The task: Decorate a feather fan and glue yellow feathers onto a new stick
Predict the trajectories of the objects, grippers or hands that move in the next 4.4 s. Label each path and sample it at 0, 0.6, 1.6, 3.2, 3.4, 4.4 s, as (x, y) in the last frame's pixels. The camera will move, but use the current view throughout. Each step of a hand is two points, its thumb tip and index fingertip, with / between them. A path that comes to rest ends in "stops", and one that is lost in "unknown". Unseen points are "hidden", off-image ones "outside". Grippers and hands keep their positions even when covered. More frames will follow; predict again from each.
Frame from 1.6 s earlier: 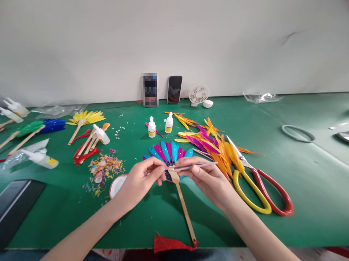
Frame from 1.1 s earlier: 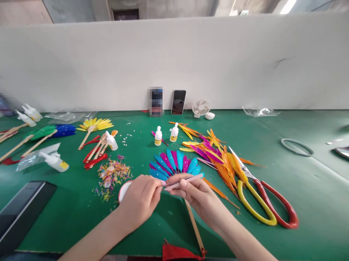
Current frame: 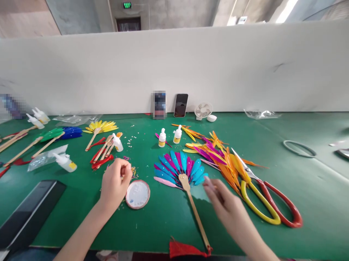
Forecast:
blue and magenta feather fan: (184, 179) (192, 175) (129, 107) (93, 130) stops
metal tweezers: (212, 187) (198, 207) (174, 174) (197, 189) (197, 189) (191, 182)
left hand: (129, 165)/(128, 171) (136, 170)/(134, 176) (135, 177)/(139, 175) (88, 141)/(85, 142) (88, 146)/(90, 148) (96, 140)/(98, 146)
right hand: (204, 186)/(203, 190) (200, 206)/(190, 199) (162, 170)/(158, 156) (191, 187)/(184, 181) (189, 187)/(183, 180) (187, 181)/(183, 178)

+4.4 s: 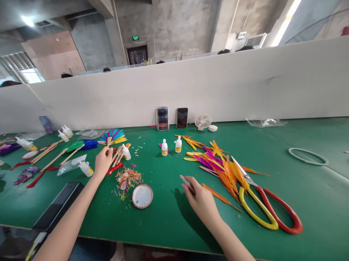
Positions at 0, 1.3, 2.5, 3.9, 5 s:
metal tweezers: (188, 184) (203, 186) (210, 191) stops
wooden fan stick with red tassel: hidden (111, 149) (185, 168) (172, 177) (175, 173)
left hand: (111, 149)/(113, 154) (112, 155)/(110, 156) (187, 180)/(186, 182) (160, 160)/(158, 172) (167, 161)/(167, 165)
right hand: (184, 184)/(182, 182) (205, 186)/(201, 186) (178, 197)/(169, 188) (180, 194)/(178, 204) (184, 190)/(176, 191)

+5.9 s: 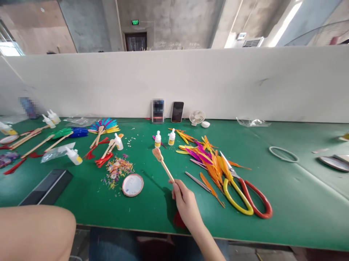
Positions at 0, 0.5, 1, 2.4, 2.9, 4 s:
wooden fan stick with red tassel: (166, 168) (170, 167) (168, 170) (200, 184) (178, 180) (167, 188)
wooden fan stick with red tassel: (109, 148) (109, 148) (105, 147) (82, 127) (108, 141) (108, 144)
right hand: (175, 182)/(167, 184) (176, 182)/(169, 184) (174, 183)/(167, 185) (188, 195)/(181, 191) (179, 195)/(172, 195) (175, 198)/(176, 208)

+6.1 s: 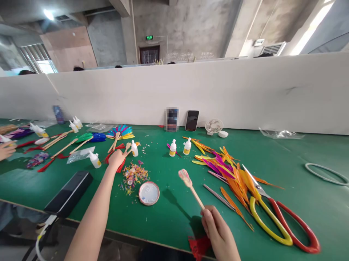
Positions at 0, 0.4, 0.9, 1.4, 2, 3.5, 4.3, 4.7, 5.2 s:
wooden fan stick with red tassel: (195, 194) (204, 190) (204, 190) (201, 187) (203, 188) (203, 188) (189, 194) (185, 194) (183, 202)
wooden fan stick with red tassel: (125, 151) (126, 149) (117, 142) (121, 142) (122, 147) (122, 152) stops
left hand: (127, 152)/(123, 156) (127, 152)/(125, 155) (118, 145)/(121, 147) (120, 145)/(122, 146) (124, 151)/(123, 155) (123, 141)/(124, 141) (176, 176)/(179, 180) (169, 179)/(174, 182) (185, 188)/(186, 199)
right hand: (203, 208)/(201, 219) (210, 197)/(201, 208) (210, 200)/(200, 209) (205, 197)/(201, 205) (206, 201)/(203, 210) (208, 199)/(201, 205) (196, 204)/(191, 210) (195, 203)/(192, 211) (188, 212)/(184, 220)

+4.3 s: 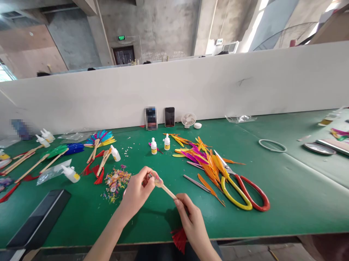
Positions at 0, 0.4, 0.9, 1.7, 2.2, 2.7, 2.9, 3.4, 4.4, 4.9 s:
wooden fan stick with red tassel: (168, 191) (166, 191) (163, 200) (158, 215) (159, 205) (160, 202) (158, 201) (160, 200) (161, 201) (162, 202)
left hand: (154, 177)/(158, 180) (149, 181)/(154, 183) (161, 187)/(165, 196) (157, 219)/(162, 221) (156, 210)/(159, 214) (157, 205)/(160, 208) (157, 204)/(160, 209) (158, 204)/(159, 203) (158, 205)/(159, 201) (159, 207)/(159, 202)
right hand: (176, 199)/(173, 206) (175, 199)/(174, 206) (169, 209)/(167, 217) (166, 209)/(162, 209) (166, 198)/(163, 202) (166, 192)/(162, 194) (165, 193)/(159, 188) (166, 191)/(159, 188) (167, 190)/(162, 193) (168, 188)/(165, 192)

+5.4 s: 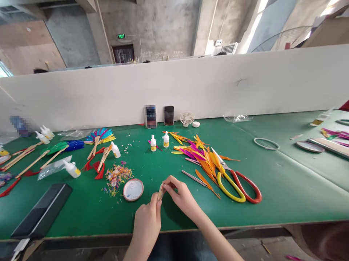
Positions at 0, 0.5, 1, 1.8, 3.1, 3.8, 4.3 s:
left hand: (157, 200)/(158, 195) (158, 200)/(159, 195) (156, 198)/(158, 194) (159, 200)/(161, 193) (162, 194)/(165, 190) stops
right hand: (164, 184)/(163, 188) (167, 183)/(165, 188) (167, 182)/(163, 185) (168, 183)/(166, 188) (169, 186)/(163, 187) (170, 180)/(166, 181) (173, 179)/(170, 185)

